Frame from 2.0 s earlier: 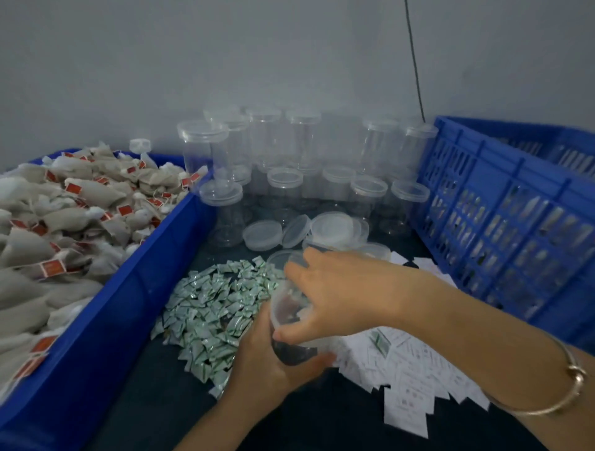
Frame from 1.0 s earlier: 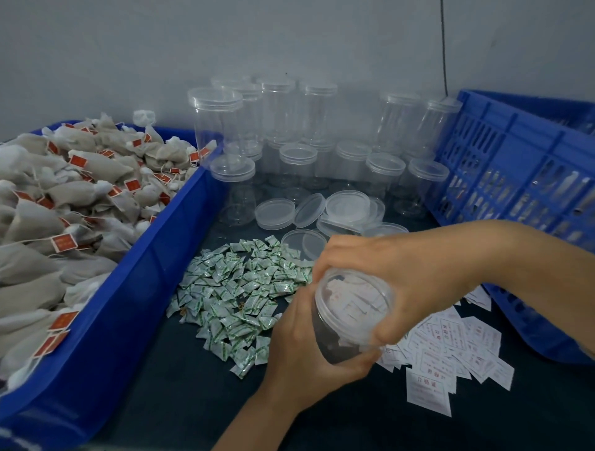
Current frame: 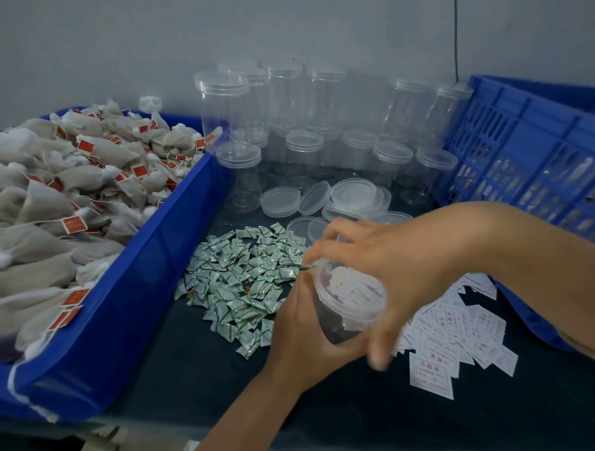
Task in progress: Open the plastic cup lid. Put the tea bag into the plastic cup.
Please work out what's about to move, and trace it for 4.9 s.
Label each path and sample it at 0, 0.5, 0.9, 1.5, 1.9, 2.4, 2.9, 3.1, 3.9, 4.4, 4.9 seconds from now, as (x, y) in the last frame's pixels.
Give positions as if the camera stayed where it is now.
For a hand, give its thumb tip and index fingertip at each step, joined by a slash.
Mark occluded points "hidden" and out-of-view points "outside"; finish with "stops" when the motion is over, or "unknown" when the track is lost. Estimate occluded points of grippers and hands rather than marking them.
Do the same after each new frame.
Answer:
clear plastic jar: (346, 312) (346, 312) (347, 310) (329, 294) (328, 289) (340, 295) (342, 303) stops
translucent plastic lid: (351, 290) (353, 285) (353, 283) (324, 187) (285, 193) stops
tea bag with red tag: hidden hidden hidden hidden hidden hidden hidden hidden (260, 158) (332, 336) (332, 336)
left hand: (380, 328)/(334, 267) (382, 327)/(338, 271) (382, 331)/(340, 276) (358, 306)/(319, 262) (357, 305)/(317, 257) (369, 317)/(328, 259) (220, 178)/(203, 121) (143, 213)/(140, 192) (264, 162)/(258, 159) (177, 176)/(181, 170) (147, 191)/(140, 195)
right hand: (363, 346)/(305, 265) (326, 312)/(326, 265) (324, 323)/(322, 269) (313, 205)/(333, 180) (278, 192)/(290, 178) (358, 258)/(340, 251) (329, 311)/(345, 261) (328, 310)/(343, 261) (331, 313)/(344, 264) (326, 317)/(343, 263) (334, 308)/(345, 260)

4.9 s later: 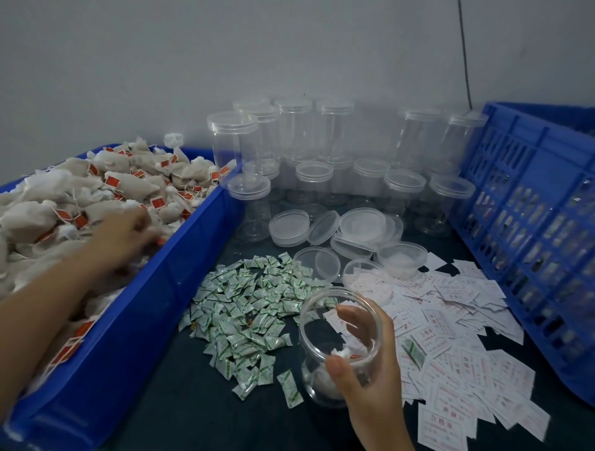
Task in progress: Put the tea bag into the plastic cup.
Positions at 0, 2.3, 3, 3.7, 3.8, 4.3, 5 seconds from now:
tea bag with red tag: hidden hidden hidden hidden hidden (326, 280) (341, 335)
left hand: (160, 224)/(153, 228) (152, 247)/(143, 247) (294, 227)/(288, 207) (147, 256)/(151, 255) (152, 240)/(149, 245) (326, 257)/(321, 256) (276, 304)/(267, 300)

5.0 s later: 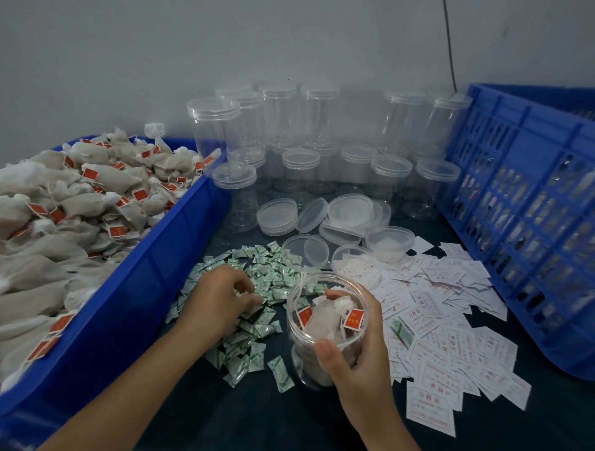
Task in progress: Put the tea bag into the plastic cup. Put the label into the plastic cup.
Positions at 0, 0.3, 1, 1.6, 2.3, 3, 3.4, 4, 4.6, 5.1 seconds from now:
clear plastic jar: (326, 329) (326, 330) (333, 326) (332, 325) (331, 328) (332, 328) (330, 328) (447, 224) outside (591, 143)
small green sachet: (253, 299) (316, 253) hidden hidden hidden hidden hidden hidden hidden hidden
white printed paper label: hidden hidden hidden (391, 311) (383, 292) (335, 276) (331, 312) (458, 215) hidden hidden
left hand: (265, 292)/(255, 289) (329, 272)/(320, 255) (380, 337)/(340, 258) (376, 337)/(338, 260) (376, 338)/(337, 260) (376, 331)/(341, 264) (375, 358)/(308, 243) (500, 278)/(451, 180) outside outside/(566, 98)
right hand: (317, 334)/(340, 278) (314, 331)/(339, 278) (346, 342)/(339, 299) (375, 292)/(384, 293) (379, 287)/(381, 280) (340, 278)/(344, 268) (324, 301)/(322, 291) (468, 248)/(407, 161) outside (588, 103)/outside

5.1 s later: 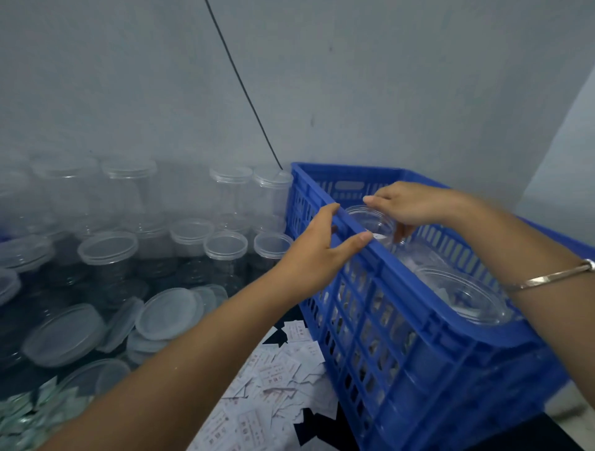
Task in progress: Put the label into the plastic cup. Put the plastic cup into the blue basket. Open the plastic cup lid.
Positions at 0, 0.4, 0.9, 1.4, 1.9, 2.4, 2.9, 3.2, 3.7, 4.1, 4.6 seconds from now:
translucent plastic lid: outside outside outside outside outside outside outside outside (166, 334) (59, 327) (44, 334)
left hand: (370, 231)/(339, 198) (276, 259)/(261, 230) (69, 262)/(53, 233) outside outside outside outside outside outside outside outside
right hand: (361, 198)/(376, 217) (352, 190)/(368, 204) (135, 207)/(160, 214) outside outside outside outside outside (114, 375)/(160, 317) (19, 339)/(57, 321) outside

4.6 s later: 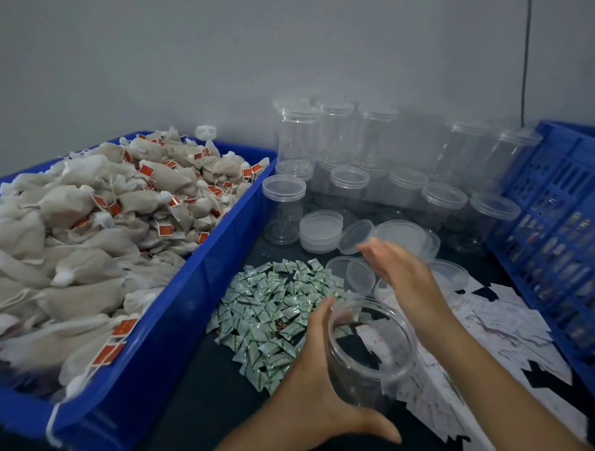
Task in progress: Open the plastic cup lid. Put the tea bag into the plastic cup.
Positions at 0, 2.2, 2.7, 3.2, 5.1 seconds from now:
clear plastic jar: (368, 361) (356, 350) stops
right hand: (371, 238)/(349, 245) (327, 401)/(383, 315) stops

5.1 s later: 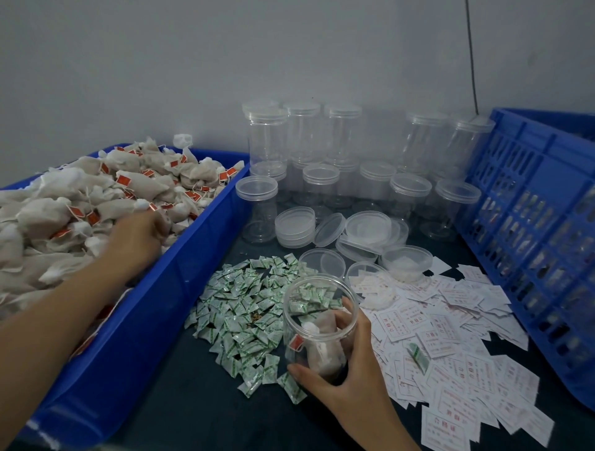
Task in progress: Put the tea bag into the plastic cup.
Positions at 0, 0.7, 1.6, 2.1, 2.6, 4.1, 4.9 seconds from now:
tea bag with red tag: hidden hidden (190, 188) (323, 332) (323, 332) hidden hidden
left hand: (152, 224)/(160, 217) (278, 222)/(274, 216) (190, 180)/(192, 185) (208, 217)/(213, 212) unknown
right hand: (289, 375)/(339, 295) (288, 374)/(338, 295) (288, 375)/(340, 294) (291, 378)/(336, 300) (290, 377)/(341, 297) (286, 373)/(337, 292) (386, 315)/(397, 322)

